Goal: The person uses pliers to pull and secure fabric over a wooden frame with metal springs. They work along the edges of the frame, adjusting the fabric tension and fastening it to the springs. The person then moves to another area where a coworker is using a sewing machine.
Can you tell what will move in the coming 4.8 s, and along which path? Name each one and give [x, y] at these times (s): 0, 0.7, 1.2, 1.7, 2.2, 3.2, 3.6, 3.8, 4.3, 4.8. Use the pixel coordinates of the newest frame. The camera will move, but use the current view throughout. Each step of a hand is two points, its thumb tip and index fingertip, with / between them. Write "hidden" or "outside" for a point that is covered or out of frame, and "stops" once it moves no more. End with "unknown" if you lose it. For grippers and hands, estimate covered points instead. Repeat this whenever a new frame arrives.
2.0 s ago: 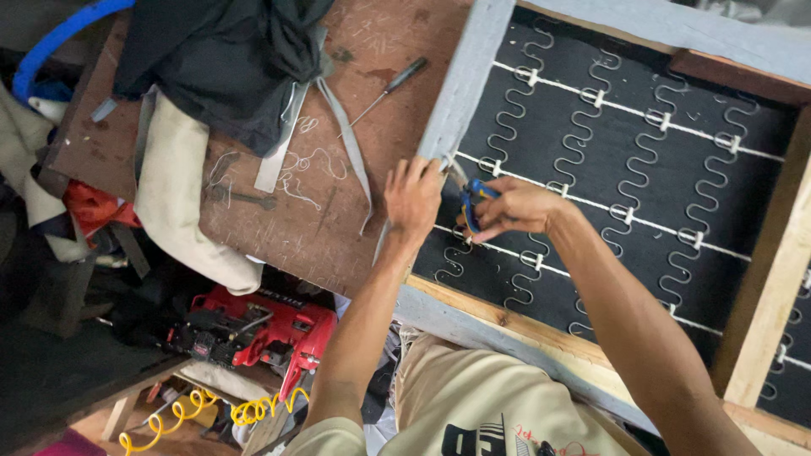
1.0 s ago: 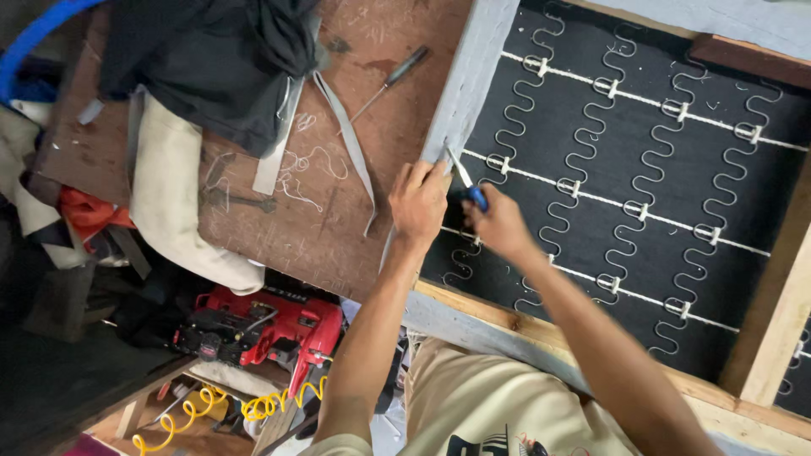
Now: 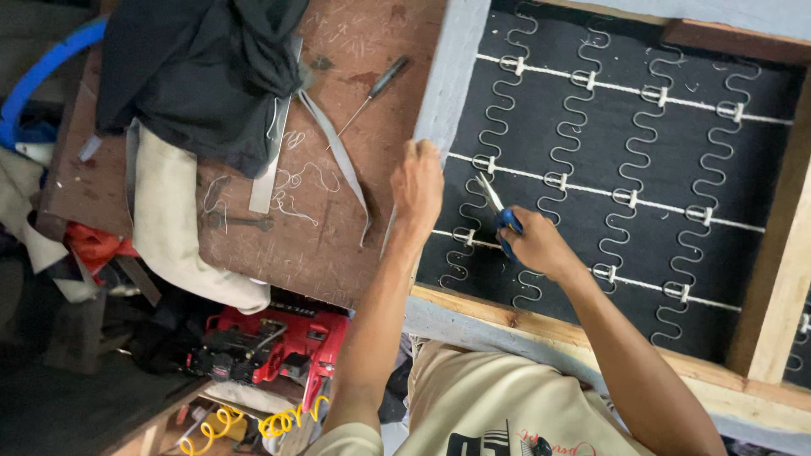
blue-handled needle-nose pliers: [502, 214] [526, 223] [529, 224] [531, 227] [537, 229] [539, 226] [536, 227] [515, 224] [457, 200] [455, 192]
light gray upholstery fabric edge: [431, 142] [420, 167] [429, 174] [423, 177] [425, 169] [420, 171] [422, 165] [420, 155] [426, 157] [426, 156]
left hand: [434, 153]/[427, 147] [390, 138]/[388, 136] [441, 211]/[435, 199] [433, 207]/[427, 198] [432, 208]/[427, 198] [410, 197]/[406, 191] [429, 193]/[421, 184] [403, 172]/[400, 170] [421, 186]/[415, 177] [418, 187]/[420, 182]
right hand: [503, 230]/[504, 228] [523, 239]/[516, 232] [524, 239]/[519, 235] [521, 242]/[521, 241] [530, 243]/[527, 243] [531, 242]/[524, 234] [530, 244]/[522, 232] [516, 248]/[503, 228] [476, 224]/[457, 218] [460, 208]/[459, 214]

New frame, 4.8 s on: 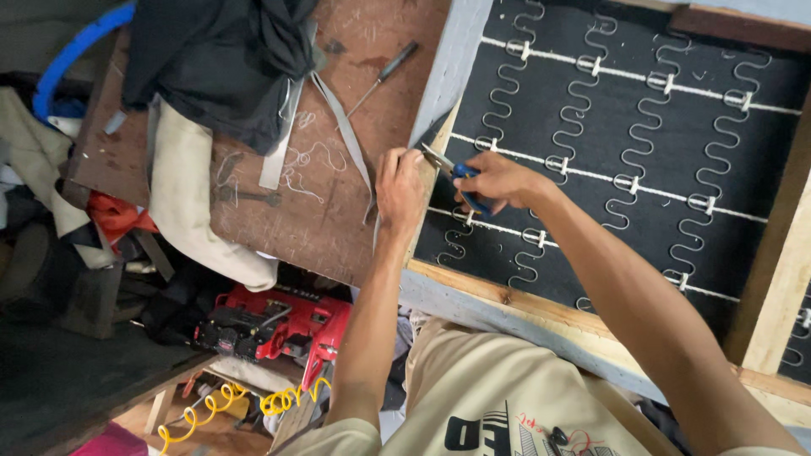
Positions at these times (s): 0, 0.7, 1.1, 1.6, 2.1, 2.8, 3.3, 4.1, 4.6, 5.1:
blue-handled needle-nose pliers: [455, 170] [451, 168] [460, 174] [449, 178] [450, 173] [472, 225] [475, 267] [487, 267] stops
light gray upholstery fabric edge: [428, 133] [426, 128] [424, 128] [424, 130] [423, 127] [421, 137] [403, 167] [398, 183] stops
left hand: [417, 161]/[420, 156] [410, 150]/[411, 147] [405, 147]/[404, 145] [406, 148]/[404, 145] [405, 146]/[403, 144] [409, 175]/[406, 152] [398, 234]/[397, 218] [319, 270]/[316, 263] outside [410, 285]/[394, 269]
right hand: [458, 185]/[458, 191] [445, 182]/[460, 183] [460, 194]/[462, 194] [454, 184]/[439, 196] [447, 185]/[443, 193] [487, 243]/[488, 219] [498, 283]/[479, 252] [498, 277]/[486, 252] stops

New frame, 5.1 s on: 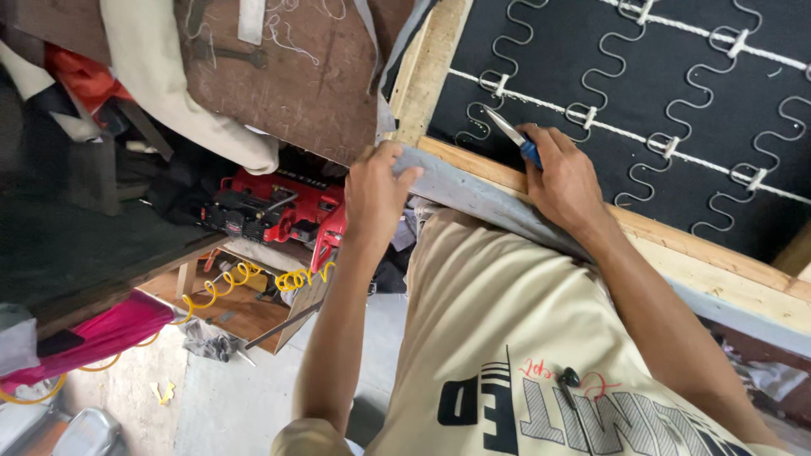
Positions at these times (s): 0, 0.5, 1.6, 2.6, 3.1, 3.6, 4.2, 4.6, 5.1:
blue-handled needle-nose pliers: [522, 143] [533, 137] [553, 123] [559, 116] [546, 105] [494, 33] [496, 26] [506, 25] [522, 27]
light gray upholstery fabric edge: [405, 35] [405, 35] [405, 35] [405, 35] outside [403, 41] outside outside outside
left hand: [420, 167]/[400, 145] [404, 171]/[402, 156] [399, 220]/[407, 209] [414, 198]/[405, 179] outside outside outside stops
right hand: [529, 156]/[522, 127] [533, 150]/[535, 121] [545, 140]/[546, 113] [546, 134]/[552, 115] [535, 137]/[530, 114] [494, 67]/[483, 49] [498, 61]/[489, 51] [505, 45]/[504, 53] [529, 39]/[528, 60]

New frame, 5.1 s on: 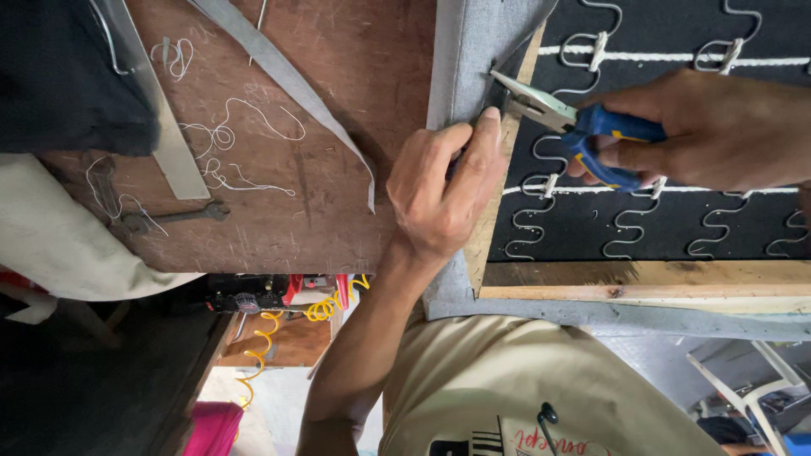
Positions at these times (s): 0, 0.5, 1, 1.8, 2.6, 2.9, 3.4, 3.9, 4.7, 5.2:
blue-handled needle-nose pliers: [573, 124] [557, 120] [545, 133] [577, 161] [573, 120] [553, 114] [548, 123] [652, 189] [568, 147] [564, 114]
light gray upholstery fabric edge: [469, 91] [484, 83] [481, 72] [486, 62] [482, 77] [475, 75] [480, 73] [505, 48] [499, 50] [483, 47]
left hand: [491, 136]/[493, 113] [494, 138]/[498, 112] [494, 133]/[498, 109] [496, 129]/[503, 89] [493, 127]/[510, 90] [490, 124]/[506, 93] [497, 121]/[501, 100] [587, 139]/[545, 53] [516, 97]/[510, 78] [516, 93]/[504, 64]
right hand: [596, 159]/[587, 162] [581, 149]/[554, 141] [530, 153]/[550, 138] [575, 194]/[572, 171] [588, 147]/[567, 89] [545, 143]/[543, 92] [543, 142]/[554, 114] [602, 212]/[592, 194] [573, 190]/[548, 165] [559, 153]/[562, 140]

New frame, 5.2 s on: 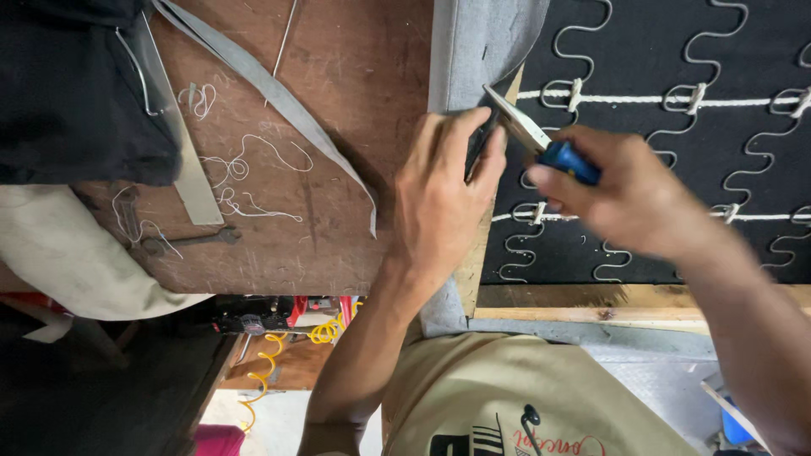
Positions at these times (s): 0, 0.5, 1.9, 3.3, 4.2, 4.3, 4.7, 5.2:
blue-handled needle-nose pliers: [545, 149] [550, 155] [560, 116] [553, 106] [552, 113] [555, 107] [537, 115] [551, 117]
light gray upholstery fabric edge: [464, 99] [468, 86] [455, 92] [453, 84] [455, 86] [453, 84] [452, 88] [459, 85]
left hand: [497, 135]/[484, 111] [493, 127]/[485, 95] [498, 111]/[492, 93] [498, 113]/[494, 94] [495, 118]/[494, 100] stops
right hand: [541, 184]/[546, 173] [537, 183]/[530, 152] [554, 150]/[564, 135] [544, 139]/[554, 131] [539, 144]/[535, 155] [535, 143]/[543, 156] [534, 133]/[533, 112] [541, 155]/[537, 154]

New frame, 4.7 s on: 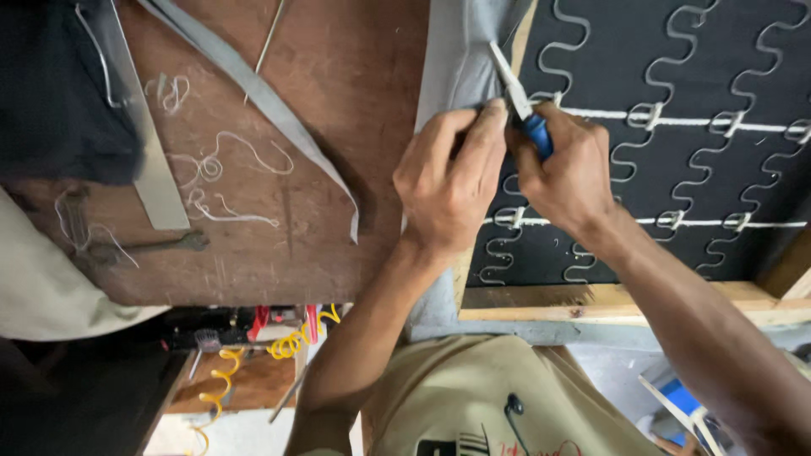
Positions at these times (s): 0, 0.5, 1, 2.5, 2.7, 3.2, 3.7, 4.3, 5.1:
blue-handled needle-nose pliers: [530, 119] [545, 122] [536, 105] [554, 109] [585, 117] [555, 162] [560, 175] [576, 67] [581, 60]
light gray upholstery fabric edge: [464, 86] [470, 84] [470, 81] [479, 79] [496, 60] [486, 78] [487, 109] [520, 98] [503, 103]
left hand: [499, 120]/[504, 100] [502, 122]/[506, 99] [506, 120]/[509, 100] [488, 60]/[486, 56] [509, 80]/[510, 63] [518, 90]/[536, 49] [438, 44]/[448, 20] [517, 64]/[508, 50] [447, 44]/[426, 12]
right hand: [527, 136]/[526, 117] [536, 156]/[530, 157] [531, 117]/[535, 95] [574, 128]/[569, 93] [598, 140]/[601, 97] [556, 177]/[561, 147] [552, 186]/[558, 161] [523, 77]/[544, 69] [525, 75]/[550, 58]

